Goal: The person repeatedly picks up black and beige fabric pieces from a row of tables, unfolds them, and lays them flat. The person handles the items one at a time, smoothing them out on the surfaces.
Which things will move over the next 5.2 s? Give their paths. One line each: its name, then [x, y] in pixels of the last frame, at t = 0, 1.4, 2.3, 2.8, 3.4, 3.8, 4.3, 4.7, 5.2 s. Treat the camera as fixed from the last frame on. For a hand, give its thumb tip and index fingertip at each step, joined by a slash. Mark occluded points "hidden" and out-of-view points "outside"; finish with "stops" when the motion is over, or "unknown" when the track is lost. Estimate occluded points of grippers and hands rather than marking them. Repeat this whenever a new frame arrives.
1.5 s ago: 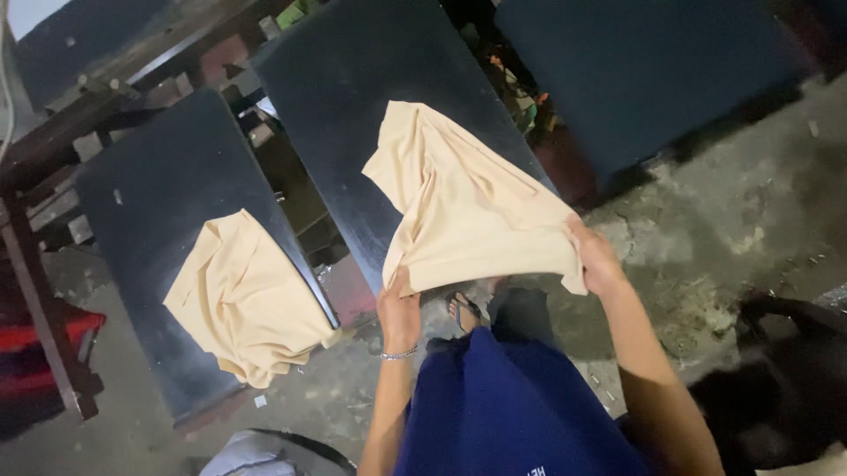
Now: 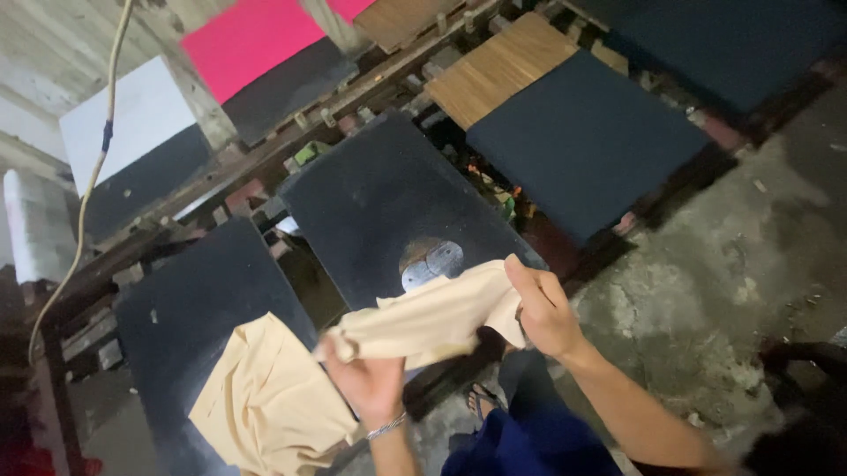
beige shirt fabric piece: [430, 320] [369, 186] [481, 242] [538, 287] [448, 250] [317, 99] [363, 183] [385, 211] [421, 257]
left hand: [330, 338]/[340, 327] [314, 274]/[291, 278] [443, 276]/[422, 277] [459, 269]/[466, 273] [323, 247]/[330, 235] [189, 153]/[148, 146] [311, 265]/[296, 266] [347, 328]/[336, 325] [376, 384]/[363, 379]
right hand: [510, 259]/[534, 306] [475, 167]/[478, 167] [474, 292]/[482, 292] [606, 317]/[595, 302] [509, 186]/[503, 140] [404, 23]/[405, 32] [454, 174]/[457, 175] [496, 208]/[498, 209] [544, 242]/[549, 247]

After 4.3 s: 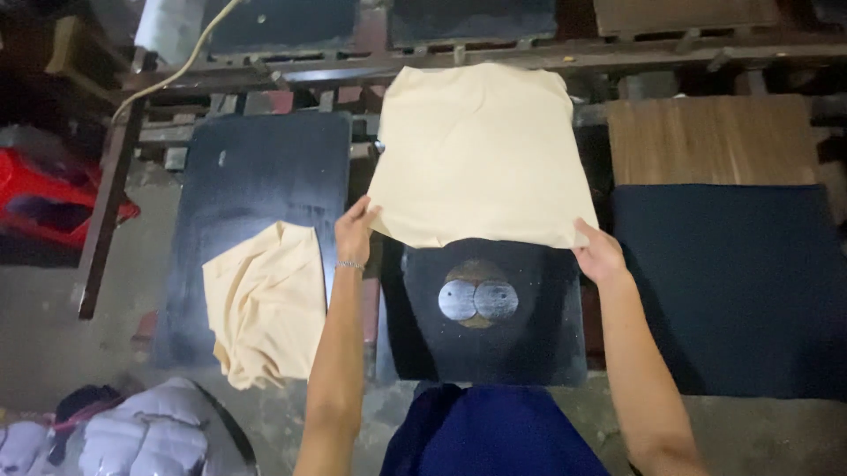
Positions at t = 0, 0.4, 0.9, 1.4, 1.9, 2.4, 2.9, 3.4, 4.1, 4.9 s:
beige shirt fabric piece: [479, 156] [480, 201] [481, 271] [483, 284] [483, 272] [487, 281] [492, 276] stops
beige shirt fabric piece: [267, 304] [267, 304] [267, 304] [267, 304] [267, 304] [267, 304] [267, 304] [267, 304] [289, 298] [148, 103]
left hand: [381, 208]/[368, 196] [375, 288]/[367, 276] [366, 358]/[359, 342] [366, 376]/[359, 359] [384, 273]/[381, 281] [375, 192]/[376, 199] [396, 202]/[375, 181] [389, 432]/[397, 432] [245, 263]/[248, 256] outside
right hand: [573, 217]/[574, 215] [587, 279]/[588, 278] [608, 352]/[608, 356] [605, 368]/[604, 372] [583, 268]/[573, 276] [601, 175]/[602, 182] [578, 184]/[596, 170] [421, 368]/[466, 354] [273, 283]/[290, 277] [295, 104]/[308, 102]

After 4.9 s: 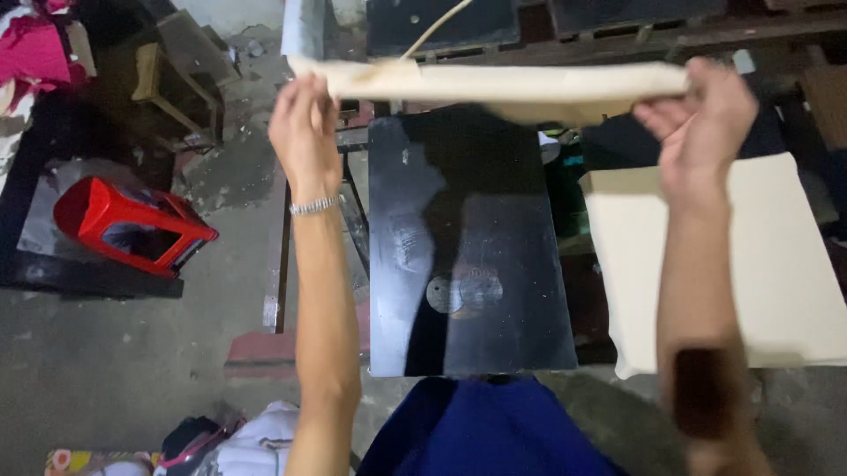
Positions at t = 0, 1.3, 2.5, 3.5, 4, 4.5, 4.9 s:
beige shirt fabric piece: [496, 86] [462, 257] [470, 268] stops
left hand: [316, 81]/[312, 77] [369, 354]/[351, 337] [359, 304]/[357, 303] [362, 197]/[363, 200] [453, 328]/[449, 295] [329, 441]/[333, 425] [255, 344]/[260, 339]
right hand: [694, 69]/[688, 70] [591, 333]/[608, 327] [576, 274]/[559, 276] [563, 172]/[567, 185] [445, 288]/[462, 254] [402, 371]/[424, 342] [315, 356]/[313, 344]

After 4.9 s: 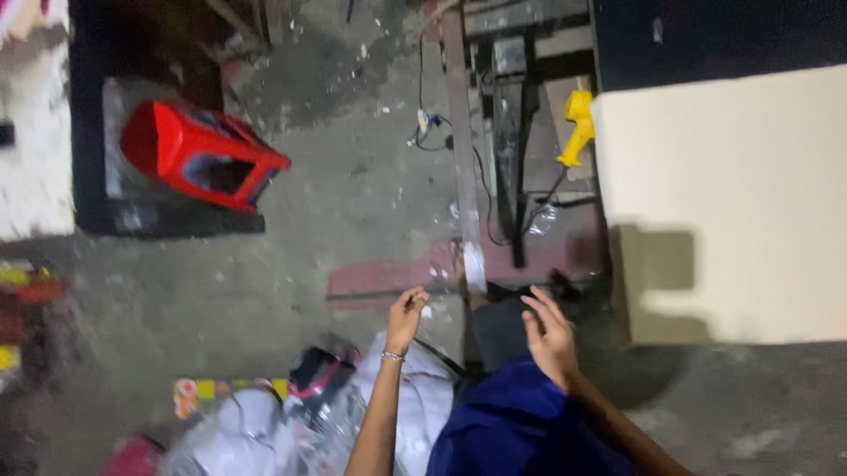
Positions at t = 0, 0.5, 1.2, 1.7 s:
yellow heat gun: [577, 126] [577, 126] [550, 169] [536, 316]
beige power cable: hidden outside [579, 61] [600, 27]
left hand: [426, 295]/[423, 288] [402, 136]/[381, 127] [412, 116]/[400, 118] [372, 104]/[388, 84]
right hand: [527, 313]/[522, 300] [558, 192]/[559, 204] [573, 164]/[575, 173] [524, 331]/[549, 327]

